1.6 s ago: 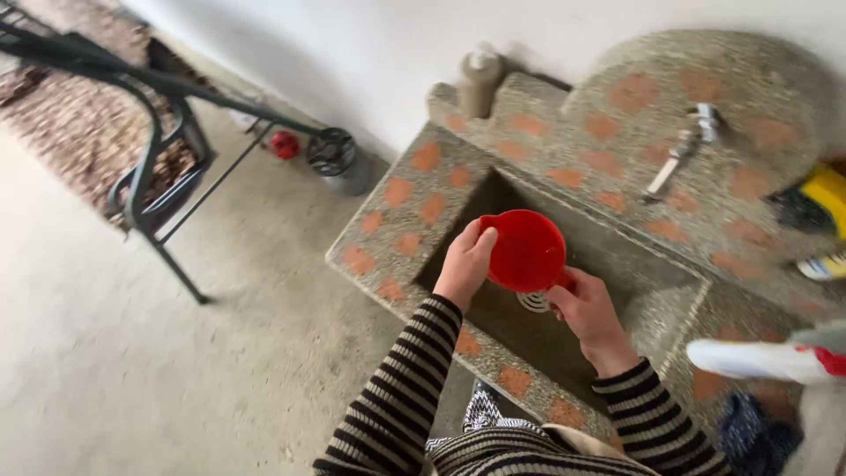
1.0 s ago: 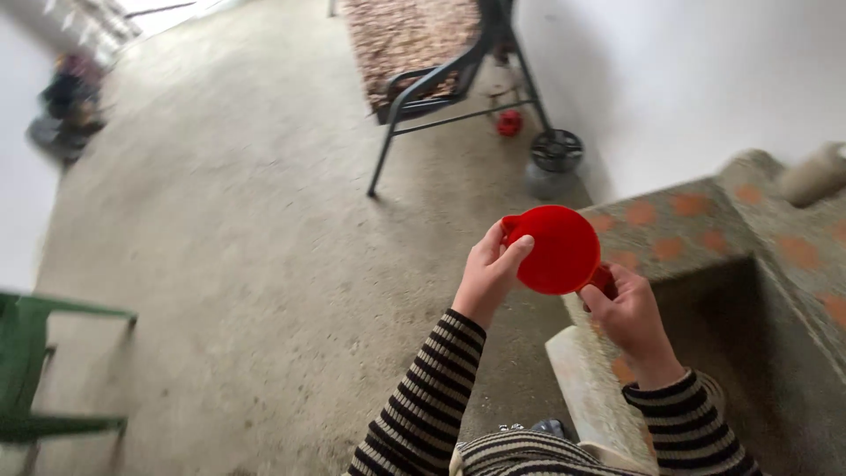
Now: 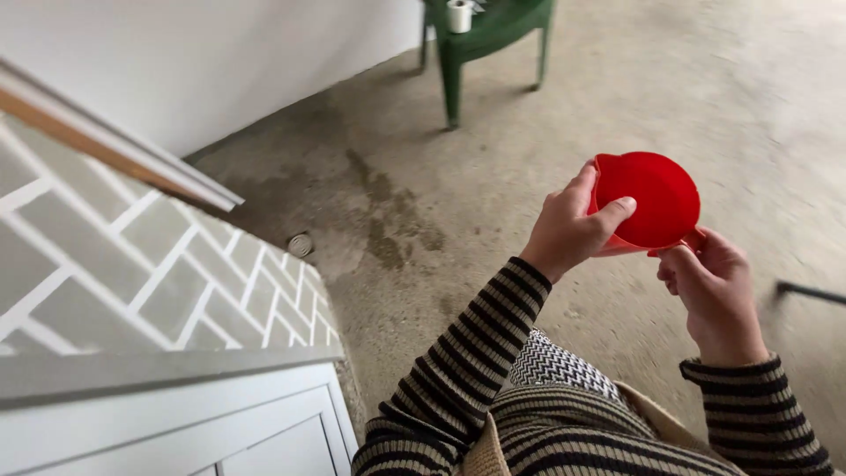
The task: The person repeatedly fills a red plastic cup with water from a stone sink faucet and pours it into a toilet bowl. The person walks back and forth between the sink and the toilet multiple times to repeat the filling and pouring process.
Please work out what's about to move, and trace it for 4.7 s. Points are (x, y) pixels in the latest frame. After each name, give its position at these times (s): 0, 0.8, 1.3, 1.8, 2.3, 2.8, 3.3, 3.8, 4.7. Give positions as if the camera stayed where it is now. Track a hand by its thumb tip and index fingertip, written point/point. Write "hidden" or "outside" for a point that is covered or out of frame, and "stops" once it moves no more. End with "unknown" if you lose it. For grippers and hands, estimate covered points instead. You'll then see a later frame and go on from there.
red plastic cup: (644, 202) (408, 90) (331, 60) (246, 37) (222, 63) (205, 122) (126, 143) (57, 180) outside
white door with lever handle: (112, 139) (112, 139) (112, 139) (112, 139) (73, 177) (105, 207) (100, 178) (8, 285) (8, 285)
left hand: (627, 201)/(610, 164) (384, 108)/(364, 89) (255, 129)/(261, 129) (135, 189)/(119, 202) (134, 186)/(125, 204) (116, 165)/(105, 180) (69, 158)/(73, 163) (32, 202)/(44, 197) (4, 301)/(11, 301)
right hand: (669, 249)/(659, 231) (449, 111)/(442, 107) (360, 65)/(354, 66) (270, 32)/(265, 34) (239, 43)/(234, 50) (220, 102)/(213, 109) (142, 125)/(136, 132) (76, 164)/(77, 170) outside

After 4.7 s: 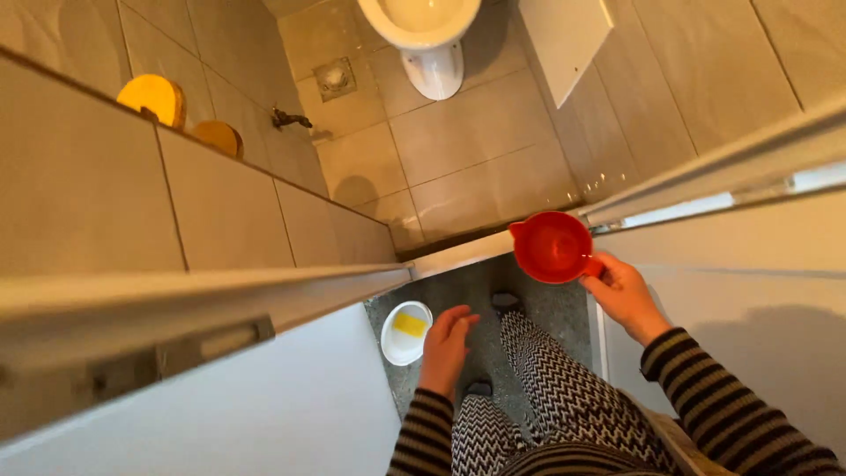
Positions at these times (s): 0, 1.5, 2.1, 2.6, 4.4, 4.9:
red plastic cup: (551, 247) (436, 101) (428, 96) (476, 120) (500, 56) (477, 150)
left hand: (464, 321)/(469, 311) (421, 205)/(427, 203) (422, 187)/(428, 186) (419, 190)/(425, 189) unknown
right hand: (583, 276)/(582, 269) (443, 109)/(450, 102) (442, 107)/(449, 101) (478, 126)/(489, 128) (488, 24)/(490, 40) (472, 123)/(470, 133)

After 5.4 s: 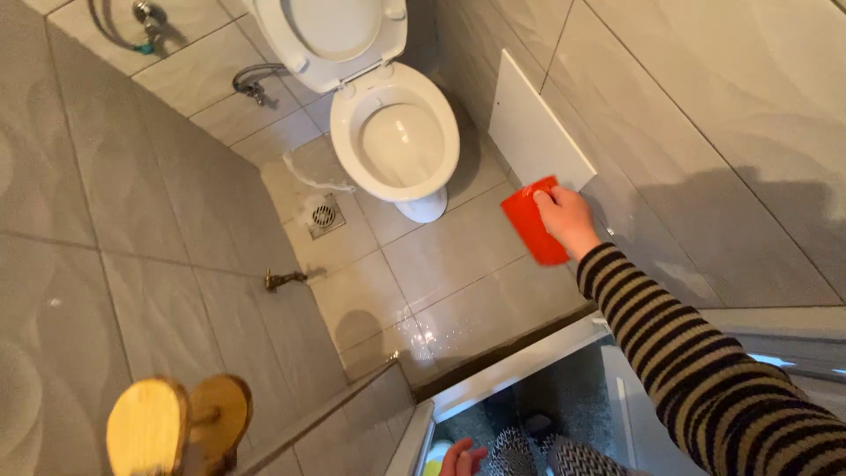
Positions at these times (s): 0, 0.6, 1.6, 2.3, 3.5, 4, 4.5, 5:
red plastic cup: (535, 221) (578, 338) outside outside outside outside outside outside
right hand: (539, 191)/(547, 206) (614, 328)/(620, 348) outside outside outside outside outside outside

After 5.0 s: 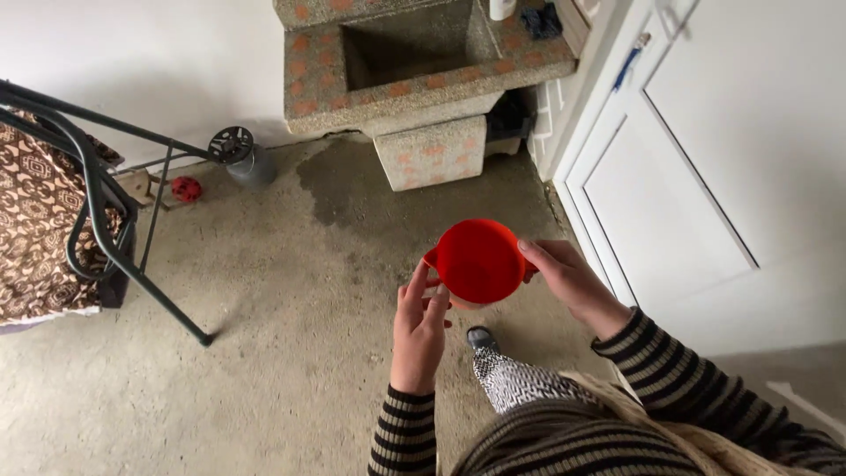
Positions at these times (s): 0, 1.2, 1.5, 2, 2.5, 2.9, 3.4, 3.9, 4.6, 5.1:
red plastic cup: (478, 262) (443, 26) (440, 12) outside outside outside outside (446, 5) stops
left hand: (441, 289)/(427, 257) (416, 18)/(417, 16) outside outside outside outside outside outside outside outside
right hand: (525, 243)/(515, 272) (461, 34)/(459, 49) (460, 7)/(460, 26) outside/(459, 3) outside/(454, 1) outside/(454, 7) (454, 5)/(455, 11) (453, 13)/(455, 17) stops

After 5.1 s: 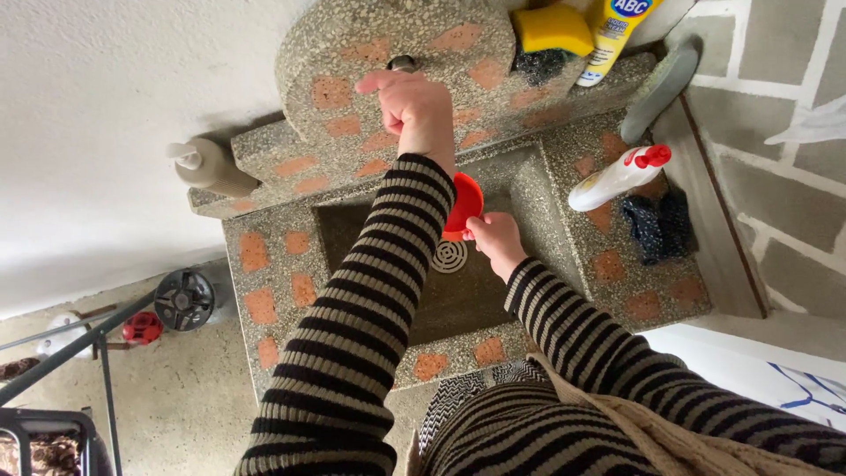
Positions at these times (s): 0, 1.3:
left hand: (385, 79)/(357, 82) (439, 93)/(412, 84)

